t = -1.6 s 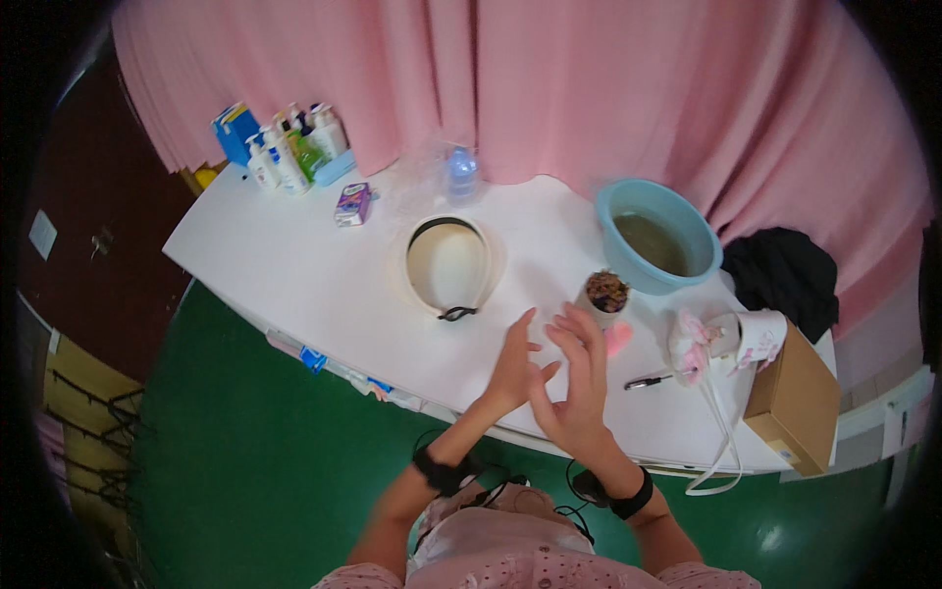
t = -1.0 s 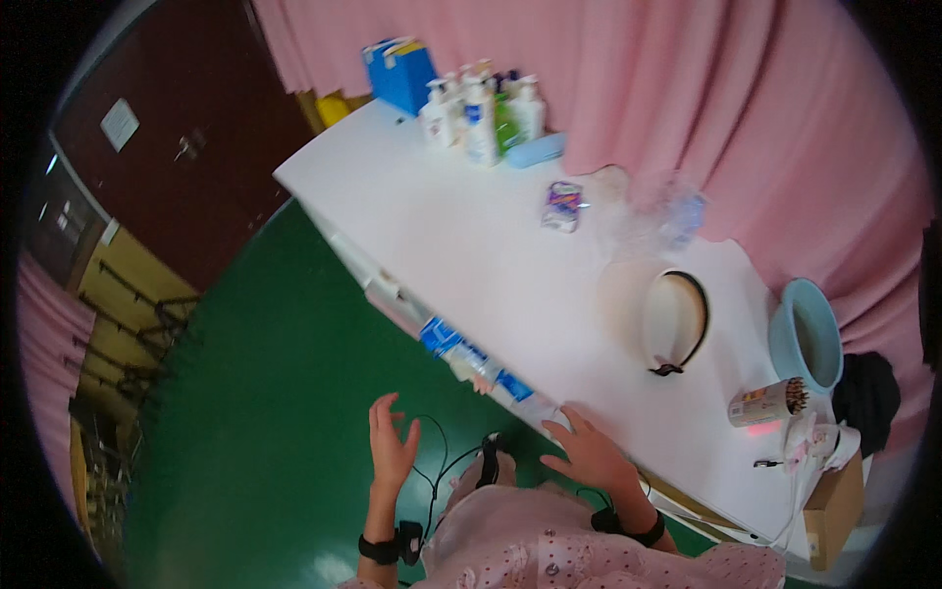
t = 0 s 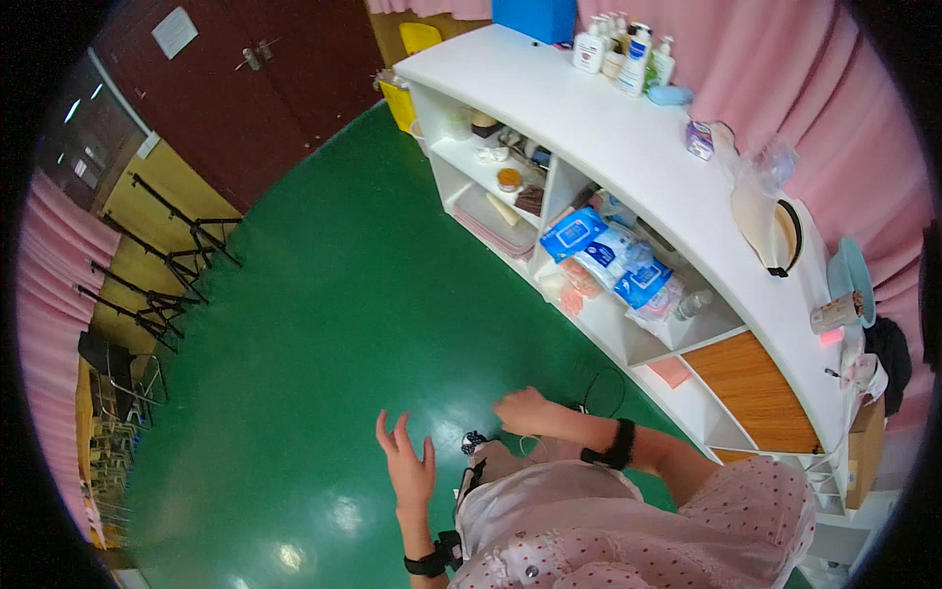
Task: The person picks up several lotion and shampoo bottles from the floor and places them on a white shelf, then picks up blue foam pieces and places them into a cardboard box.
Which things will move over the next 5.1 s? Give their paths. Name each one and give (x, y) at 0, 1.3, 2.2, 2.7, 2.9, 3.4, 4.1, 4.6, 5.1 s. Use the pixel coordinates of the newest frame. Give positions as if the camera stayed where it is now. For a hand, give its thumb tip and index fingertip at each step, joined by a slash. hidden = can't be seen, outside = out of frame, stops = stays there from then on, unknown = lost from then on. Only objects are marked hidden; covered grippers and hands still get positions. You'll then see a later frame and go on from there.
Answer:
left hand: (426, 439)/(405, 416) (296, 525)/(284, 536) outside outside outside outside unknown
right hand: (506, 428)/(503, 413) (237, 435)/(238, 434) (196, 476)/(197, 471) (218, 562)/(219, 559) (220, 568)/(222, 563) outside outside outside outside

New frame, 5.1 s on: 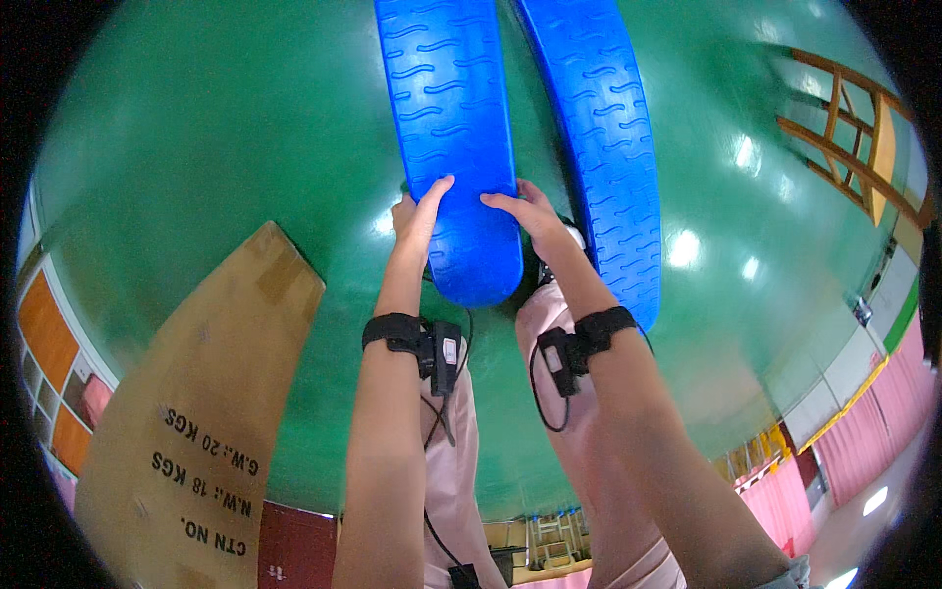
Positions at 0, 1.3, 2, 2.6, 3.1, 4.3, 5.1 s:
long blue balance board: (449, 110) hidden (244, 541) (145, 442) (155, 437) stops
long blue balance board: (606, 140) (606, 140) (606, 140) (606, 140) (606, 140) (606, 140) (569, 100)

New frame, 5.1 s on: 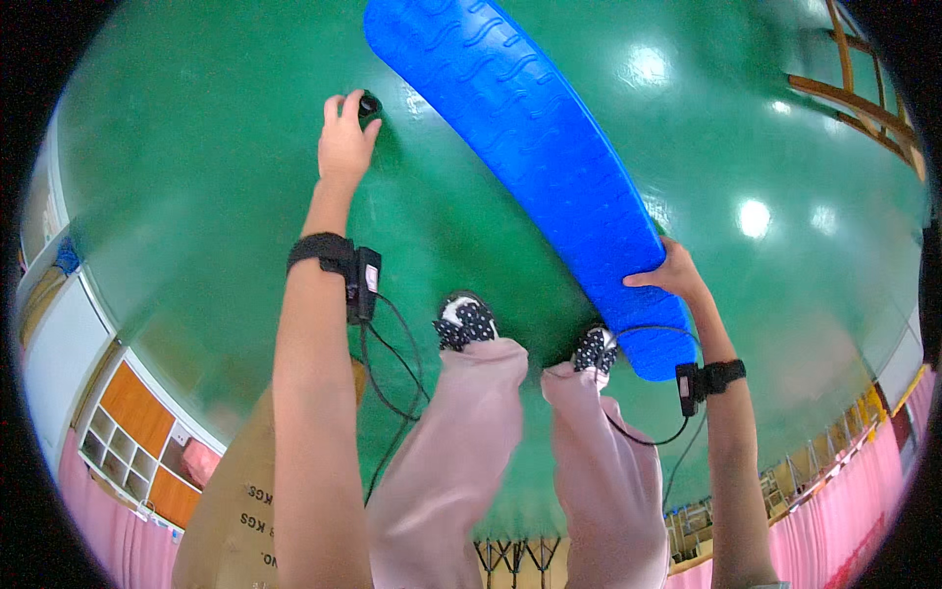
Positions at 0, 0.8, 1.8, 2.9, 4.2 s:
long blue balance board: (552, 169) hidden hidden outside outside
small black toy piece: (367, 105) hidden (414, 517) stops

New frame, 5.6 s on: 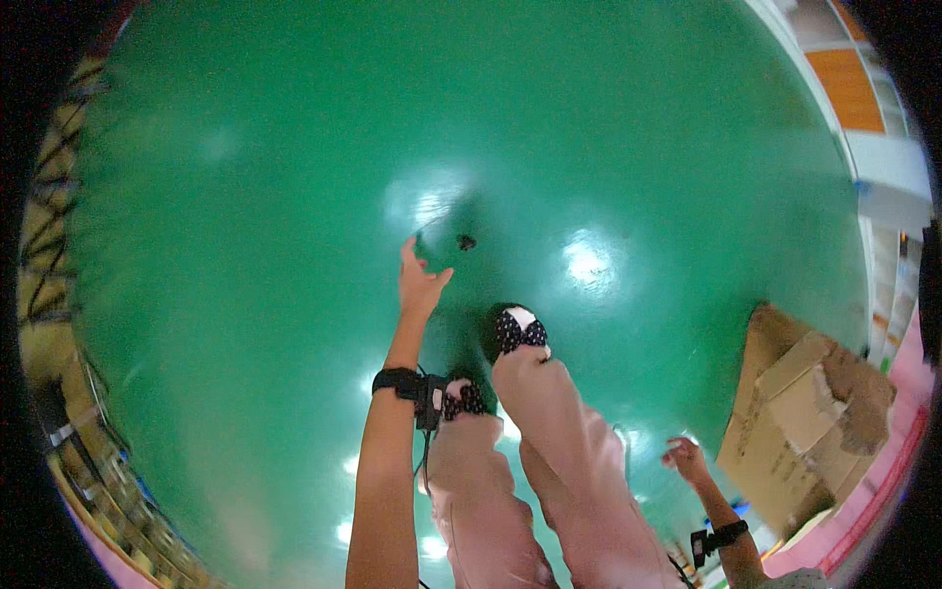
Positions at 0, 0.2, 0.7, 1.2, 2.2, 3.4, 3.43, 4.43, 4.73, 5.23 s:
long blue balance board: (722, 504) (722, 504) (722, 504) (722, 504) (722, 504) (722, 504) (722, 504) (723, 509) (752, 523) (801, 522)
small black toy piece: (465, 243) (433, 235) hidden hidden hidden hidden hidden hidden hidden hidden
right hand: (669, 463)/(669, 454) (620, 474)/(617, 465) outside outside outside (742, 571)/(742, 567) (739, 569)/(739, 564) (721, 520)/(712, 519) (747, 539)/(739, 539) (771, 551)/(769, 545)

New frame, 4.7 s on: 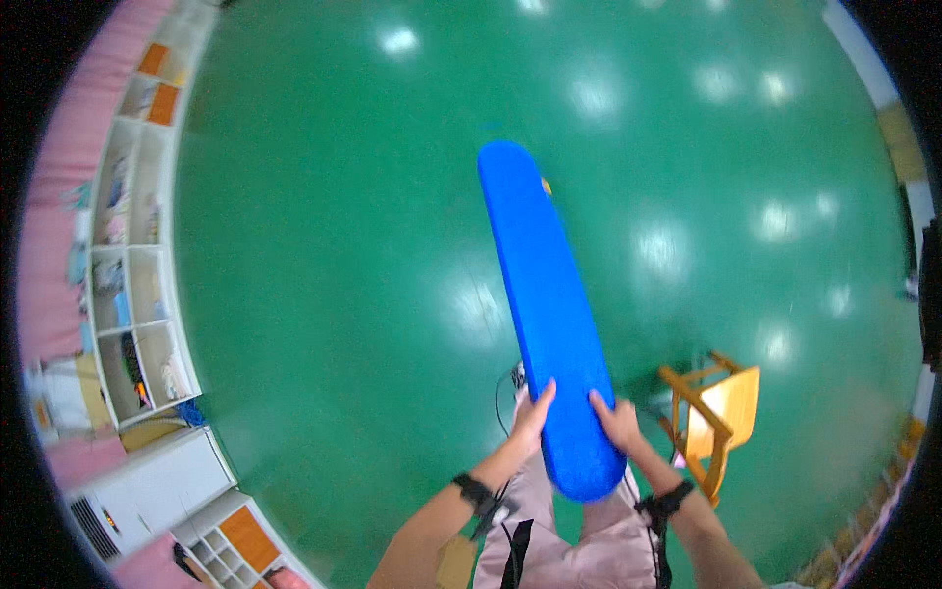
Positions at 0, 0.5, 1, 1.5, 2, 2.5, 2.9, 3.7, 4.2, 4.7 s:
long blue balance board: (549, 309) (310, 474) outside outside outside outside outside outside outside outside
left hand: (548, 384)/(550, 383) outside/(429, 575) outside outside outside outside outside outside outside outside
right hand: (590, 395)/(602, 408) (521, 551)/(512, 528) outside outside outside outside outside outside (411, 579)/(401, 566) outside

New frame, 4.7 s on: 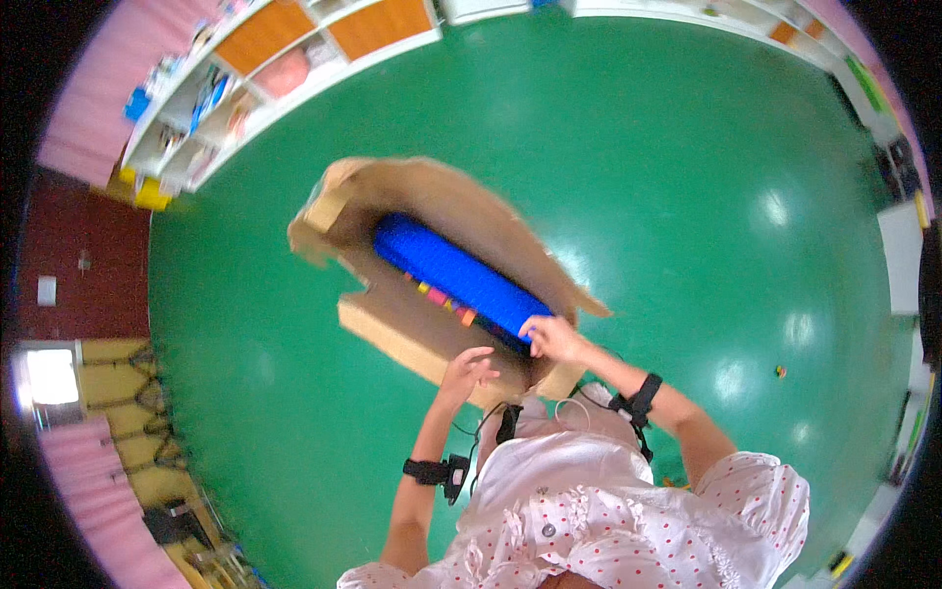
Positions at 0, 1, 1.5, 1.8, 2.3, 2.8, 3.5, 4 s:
multicolored ball toy: (780, 371) (780, 371) (780, 371) (780, 371) (777, 359) (869, 379) (835, 390) (775, 437)
left hand: (492, 373)/(490, 353) (849, 337)/(843, 340) (808, 314)/(807, 313) (802, 313)/(799, 312) (794, 305)/(792, 306) (879, 368)/(879, 373) (846, 387)/(834, 410) (781, 439)/(765, 451)
right hand: (533, 352)/(521, 345) (761, 399)/(759, 397) (768, 435)/(764, 436) (784, 409)/(783, 407) (779, 358)/(783, 356) (877, 371)/(875, 378) (847, 400)/(835, 412) (804, 430)/(779, 446)

